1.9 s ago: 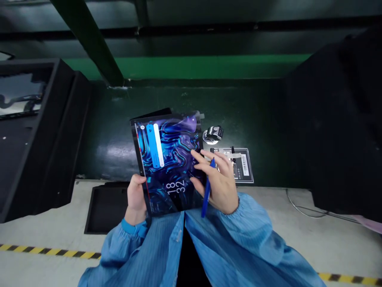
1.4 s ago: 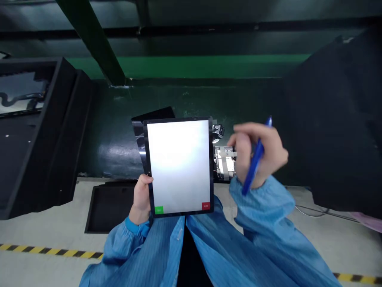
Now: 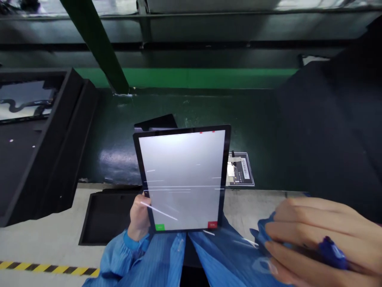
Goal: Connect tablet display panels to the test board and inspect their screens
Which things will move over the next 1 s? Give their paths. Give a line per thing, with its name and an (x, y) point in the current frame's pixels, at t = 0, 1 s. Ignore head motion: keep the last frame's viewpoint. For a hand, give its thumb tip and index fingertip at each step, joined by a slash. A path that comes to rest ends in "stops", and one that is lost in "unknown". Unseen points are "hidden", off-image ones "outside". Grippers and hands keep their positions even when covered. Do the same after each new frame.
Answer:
blue marker pen: (332, 254) (233, 144)
clear protective film: (200, 215) (131, 161)
right hand: (260, 228)/(276, 253) (202, 156)/(194, 95)

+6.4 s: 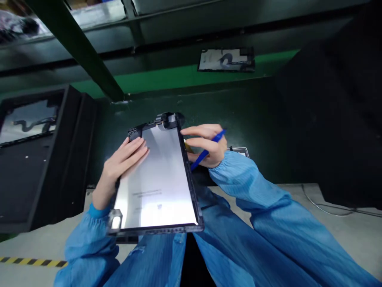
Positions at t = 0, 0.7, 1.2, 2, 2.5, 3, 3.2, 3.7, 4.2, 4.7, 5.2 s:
tablet display panel: (156, 177) (163, 162) (162, 159) (162, 159) (162, 166) (157, 118) (210, 60) (230, 59) stops
tablet display panel: hidden (158, 121) (158, 121) (158, 121) (158, 121) (158, 121) (158, 121) (158, 121) (158, 121) (158, 121) (152, 164)
blue marker pen: (208, 150) (211, 144) (191, 156) (207, 146) (222, 133) (255, 114) (256, 114) (248, 117) (274, 124) (210, 167) (225, 161)
orange ribbon cable: (187, 147) (182, 155) (180, 158) (193, 166) (193, 166) (193, 166) (193, 166) (193, 166) (193, 166) (193, 156) (213, 150)
left hand: (137, 163)/(150, 148) (136, 161)/(151, 148) (171, 157)/(176, 158) (132, 165)/(142, 167) (154, 194)/(152, 193) (147, 107)/(145, 108) (228, 43)/(234, 39) (282, 54)/(293, 47) (163, 181)/(166, 163) (168, 189)/(163, 191) (159, 190)/(165, 177)
right hand: (181, 150)/(180, 141) (187, 141)/(200, 134) (177, 160)/(187, 151) (189, 144)/(198, 141) (203, 128)/(211, 125) (245, 100)/(241, 108) (247, 99)/(243, 107) (242, 104)/(240, 109) (258, 104)/(252, 109) (199, 163)/(194, 157) (206, 150)/(207, 147)

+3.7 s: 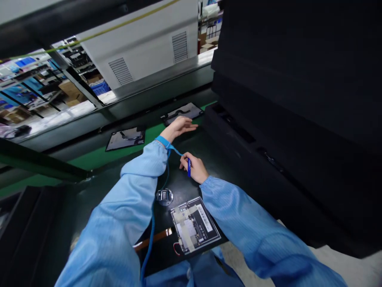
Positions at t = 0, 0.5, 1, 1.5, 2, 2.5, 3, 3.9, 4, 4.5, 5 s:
tablet display panel: (95, 208) (95, 208) (95, 208) (97, 260) (91, 248) (120, 227) stops
blue marker pen: (189, 167) (196, 180) (165, 237) (162, 236) (154, 241) (146, 273) (146, 257) (162, 241) (159, 245) (144, 257) (142, 259)
orange ribbon cable: (153, 238) (153, 238) (149, 226) (152, 223) (139, 239) (124, 257) (141, 247) (143, 244) (141, 243) (126, 249) (123, 251)
left hand: (191, 121)/(193, 117) outside/(113, 251) outside outside/(118, 270) outside (99, 282)/outside (107, 248)/(115, 244) (127, 222)/(123, 225) (121, 236)/(111, 242) (95, 263)/(98, 280) (100, 261)/(106, 277)
right hand: (180, 159)/(181, 162) (179, 165)/(179, 169) (156, 234)/(150, 227) (146, 224)/(149, 218) (141, 237)/(139, 216) (132, 248)/(136, 235) (124, 256)/(135, 264) (149, 242)/(155, 237) (146, 243)/(153, 239) (128, 248)/(139, 247) (125, 249)/(136, 249)

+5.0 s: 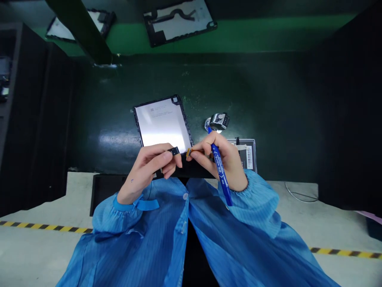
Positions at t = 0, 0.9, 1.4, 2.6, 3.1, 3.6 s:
left hand: (173, 152)/(181, 166) (178, 145)/(178, 152) (181, 147)/(179, 164) (188, 158)/(175, 174) (188, 158)/(173, 173) (180, 156)/(180, 170)
right hand: (191, 152)/(209, 155) (193, 151)/(210, 155) (190, 153)/(206, 156) (189, 160)/(204, 161) (189, 161)/(204, 161) (190, 156)/(207, 160)

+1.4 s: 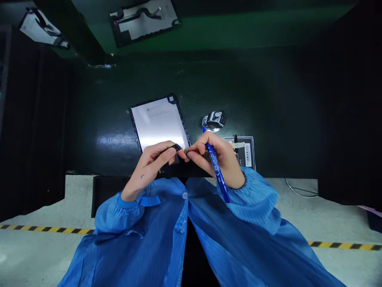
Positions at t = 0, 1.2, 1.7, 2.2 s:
orange ribbon cable: (188, 151) (187, 159) (187, 159) (184, 156)
left hand: (177, 147)/(176, 164) (185, 157)/(172, 175) (184, 157)/(170, 173) (176, 156)/(177, 170)
right hand: (187, 153)/(202, 155) (185, 160)/(200, 160) (185, 161)/(200, 160) (187, 156)/(203, 159)

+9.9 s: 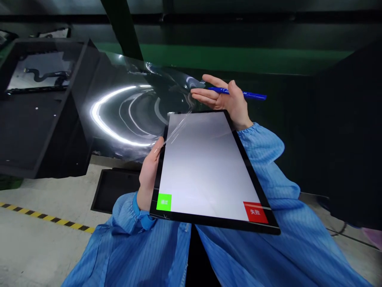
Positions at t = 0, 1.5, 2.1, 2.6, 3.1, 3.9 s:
tablet display panel: hidden (202, 167) (201, 167) (197, 178) (193, 175) (179, 151)
blue marker pen: (239, 93) (238, 94) (240, 93) (235, 66) (265, 71) (238, 171)
clear protective film: (137, 108) (143, 110) (144, 112) (138, 118) (165, 137) (180, 149)
right hand: (230, 74)/(202, 78) (226, 76)/(199, 79) (228, 78)/(202, 76) (208, 54)/(175, 49) (232, 32)/(200, 46) (220, 152)/(210, 147)

